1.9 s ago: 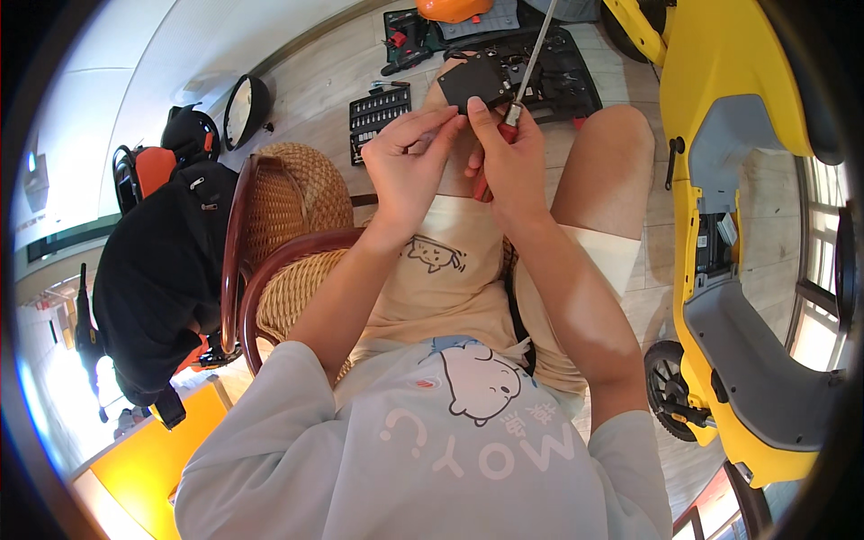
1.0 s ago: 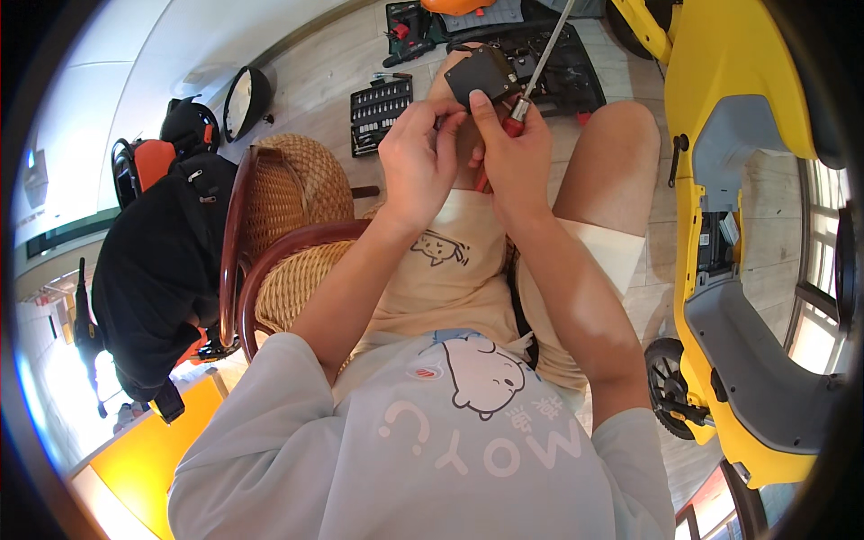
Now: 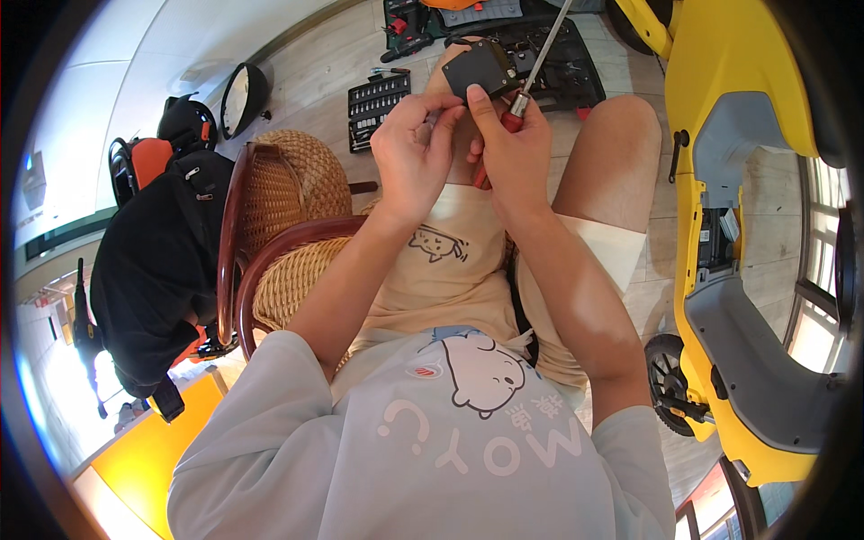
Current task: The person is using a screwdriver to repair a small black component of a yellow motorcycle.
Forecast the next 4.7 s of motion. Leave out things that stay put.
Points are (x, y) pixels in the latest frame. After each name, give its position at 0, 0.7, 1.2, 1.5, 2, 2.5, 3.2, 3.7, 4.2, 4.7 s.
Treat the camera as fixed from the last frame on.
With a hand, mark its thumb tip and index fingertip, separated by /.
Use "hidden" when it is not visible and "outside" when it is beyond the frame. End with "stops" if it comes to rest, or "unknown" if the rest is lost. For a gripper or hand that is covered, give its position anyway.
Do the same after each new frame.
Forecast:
small black box component: (478, 69) (478, 67) (477, 69) (478, 69) (478, 69) (477, 69) (475, 68) (490, 71) (509, 88) (513, 82)
red-handled screwdriver: (518, 105) (519, 104) (519, 106) (520, 105) (518, 105) (519, 106) (520, 103) (541, 93) (569, 98) (613, 110)
left hand: (450, 109)/(449, 100) (459, 105)/(455, 95) (457, 110)/(454, 102) (459, 111)/(457, 97) (457, 107)/(451, 96) (462, 114)/(452, 103) (445, 106)/(451, 96) (461, 130)/(495, 113) (522, 130)/(523, 55) (535, 109)/(523, 51)
right hand: (472, 90)/(481, 96) (476, 88)/(480, 95) (475, 89)/(482, 96) (475, 87)/(483, 99) (473, 88)/(483, 92) (473, 87)/(484, 92) (476, 83)/(488, 91) (491, 87)/(506, 113) (535, 89)/(536, 126) (561, 92)/(566, 101)

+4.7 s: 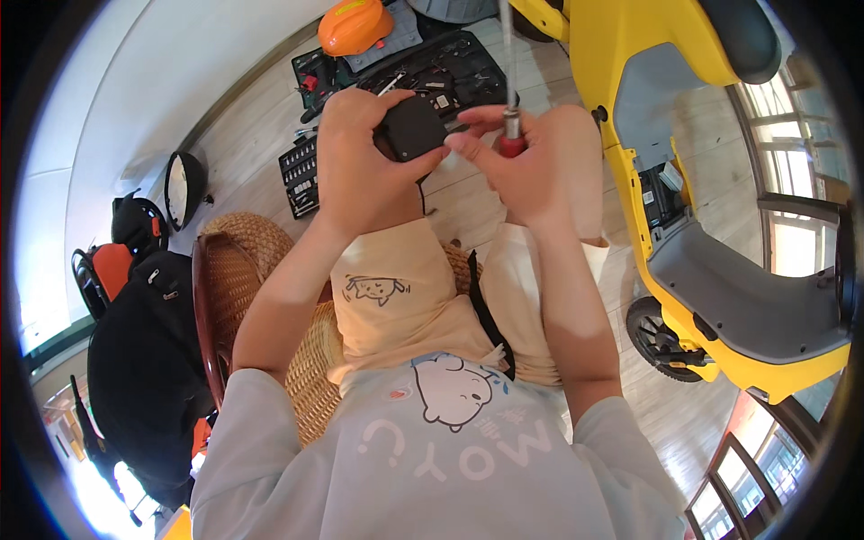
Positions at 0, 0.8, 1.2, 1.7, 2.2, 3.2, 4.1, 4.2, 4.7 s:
small black box component: (412, 128) (441, 191) (481, 168) (512, 159) (512, 162) (535, 163) (526, 176) (524, 176) (521, 148)
red-handled screwdriver: (512, 124) (508, 180) (562, 188) (581, 188) (572, 196) (585, 207) (645, 190) (641, 196) (599, 135)
left hand: (439, 147)/(414, 96) (451, 214)/(467, 171) (490, 209)/(506, 152) (526, 196)/(531, 140) (527, 191)/(523, 143) (548, 188)/(538, 136) (535, 189)/(526, 146) (530, 186)/(519, 148) (539, 121)/(551, 125)
right hand: (457, 125)/(467, 129) (479, 199)/(485, 194) (511, 186)/(515, 180) (543, 187)/(547, 179) (538, 193)/(550, 181) (566, 193)/(570, 182) (613, 172)/(616, 169) (617, 167)/(616, 168) (562, 129)/(569, 131)

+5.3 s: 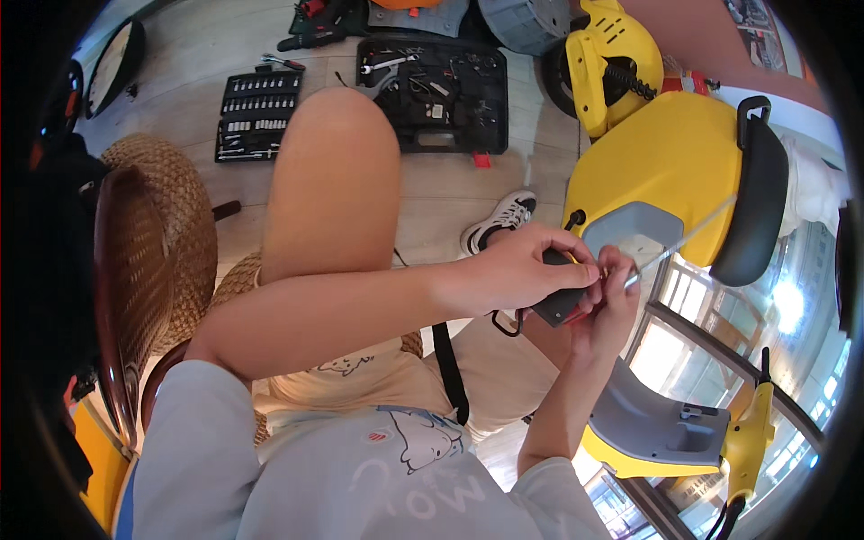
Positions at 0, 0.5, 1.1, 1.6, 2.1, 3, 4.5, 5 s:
small black box component: (559, 290) (540, 316) (525, 267) (514, 242) (502, 223) (526, 237) (550, 333) (549, 324)
red-handled screwdriver: (632, 279) (494, 156) (451, 118) (468, 132) (471, 108) (470, 119) stops
small silver socket bit: hidden hidden hidden hidden hidden (490, 97) (588, 344) (582, 338)
left hand: (596, 275)/(590, 284) (564, 326)/(562, 319) (553, 273)/(549, 265) (560, 248)/(558, 241) (549, 219)/(551, 213) (560, 240)/(561, 229) (582, 320)/(578, 318) (581, 314)/(576, 313)
right hand: (616, 263)/(609, 254) (483, 156)/(488, 158) (443, 123)/(452, 122) (459, 135)/(468, 133) (453, 121)/(456, 111) (488, 102)/(493, 101) (581, 338)/(590, 333) (578, 334)/(587, 326)

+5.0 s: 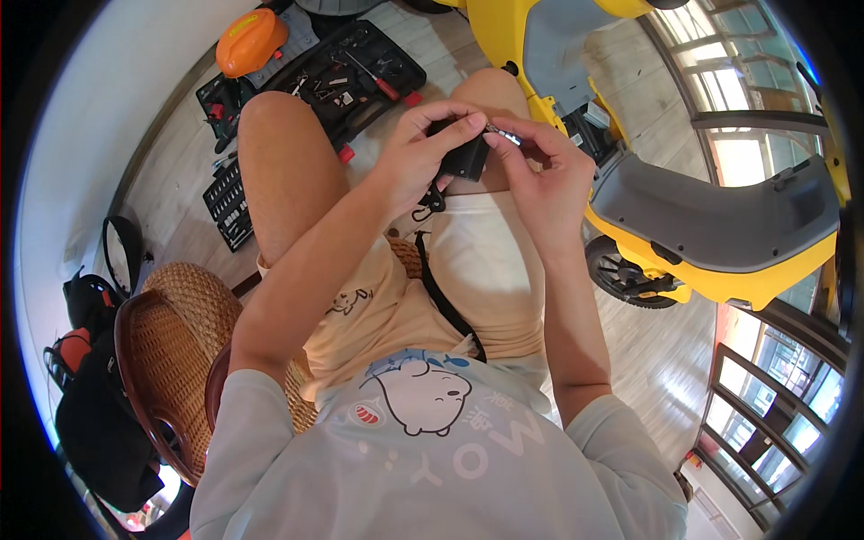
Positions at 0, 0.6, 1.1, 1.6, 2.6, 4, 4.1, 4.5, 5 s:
small silver socket bit: (508, 136) (521, 130) (515, 138) (509, 138) (518, 143) (520, 147) (520, 149) (523, 150) (516, 152)
left hand: (479, 115)/(487, 122) (491, 132)/(489, 125) (483, 128)/(481, 131) (485, 134)/(484, 133) (490, 143)/(488, 134) (478, 162)/(482, 95) (481, 161)/(481, 97) (483, 168)/(483, 114) (476, 163)/(477, 121)
right hand: (496, 136)/(500, 121) (509, 135)/(512, 118) (515, 142)/(514, 129) (516, 144)/(514, 131) (511, 145)/(511, 132) (504, 144)/(509, 138) (503, 144)/(509, 139) (507, 144)/(512, 140) (498, 143)/(501, 139)

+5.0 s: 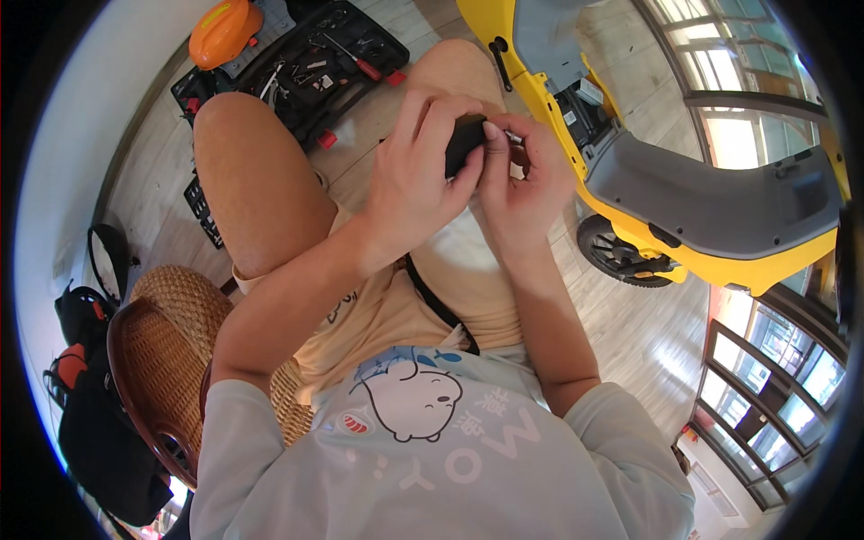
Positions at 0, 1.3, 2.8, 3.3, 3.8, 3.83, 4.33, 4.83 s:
small black box component: (464, 142) (445, 134) (424, 129) stops
small silver socket bit: (513, 136) (496, 139) (458, 117) (452, 117) (447, 116) (447, 116) (458, 119) (467, 128)
left hand: (469, 149)/(470, 103) (455, 143)/(451, 97) (433, 132)/(438, 108) (433, 134)/(437, 108) (435, 134)/(444, 105) (436, 134)/(444, 105) (445, 131)/(451, 108) (438, 131)/(452, 109)
right hand: (492, 126)/(496, 122) (468, 124)/(475, 107) (470, 121)/(472, 112) (464, 120)/(469, 113) (450, 117)/(464, 114) (451, 117)/(464, 113) (464, 123)/(472, 115) (464, 130)/(472, 118)

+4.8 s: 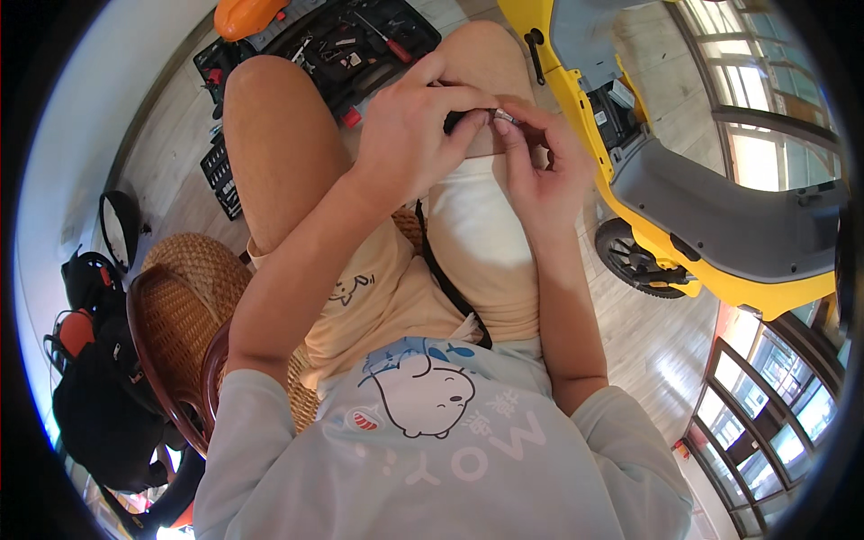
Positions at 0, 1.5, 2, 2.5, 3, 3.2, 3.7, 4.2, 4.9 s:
small silver socket bit: (504, 116) (492, 102) (506, 111) (503, 106) (501, 109) (492, 102) (490, 100) (499, 109) (500, 111)

